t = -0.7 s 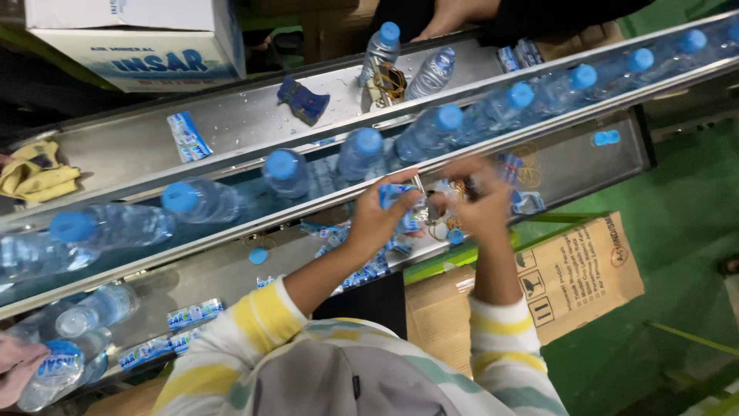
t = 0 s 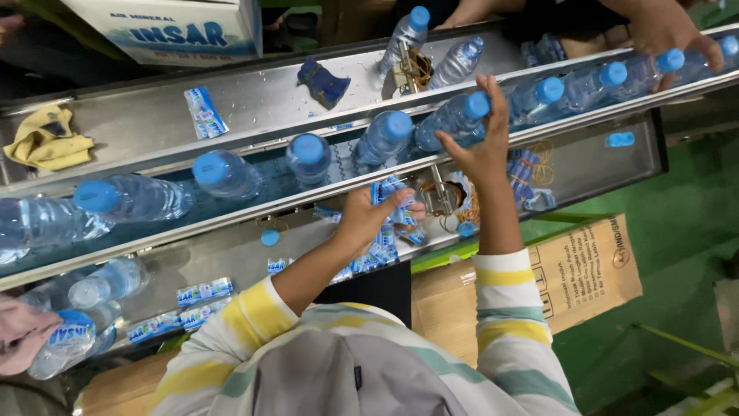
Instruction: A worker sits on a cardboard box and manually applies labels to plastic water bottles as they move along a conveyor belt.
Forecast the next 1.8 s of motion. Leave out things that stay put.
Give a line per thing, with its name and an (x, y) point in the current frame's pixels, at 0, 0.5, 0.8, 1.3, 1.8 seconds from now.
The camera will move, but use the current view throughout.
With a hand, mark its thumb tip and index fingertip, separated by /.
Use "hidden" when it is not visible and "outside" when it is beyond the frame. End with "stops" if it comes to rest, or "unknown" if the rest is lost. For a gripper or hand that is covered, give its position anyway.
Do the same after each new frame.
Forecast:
bunch of blue bottle labels: (395, 199) (381, 223) (370, 225) (370, 221) (360, 236)
blue plastic label sleeve: hidden (424, 156) (413, 144) hidden hidden
left hand: (407, 195)/(411, 188) (394, 191)/(406, 210) (384, 225)/(395, 205) (385, 205)/(388, 219) (373, 214)/(385, 217)
right hand: (437, 131)/(495, 80) (432, 165)/(441, 159) (388, 148)/(406, 106) (419, 148)/(495, 87) (384, 159)/(395, 158)

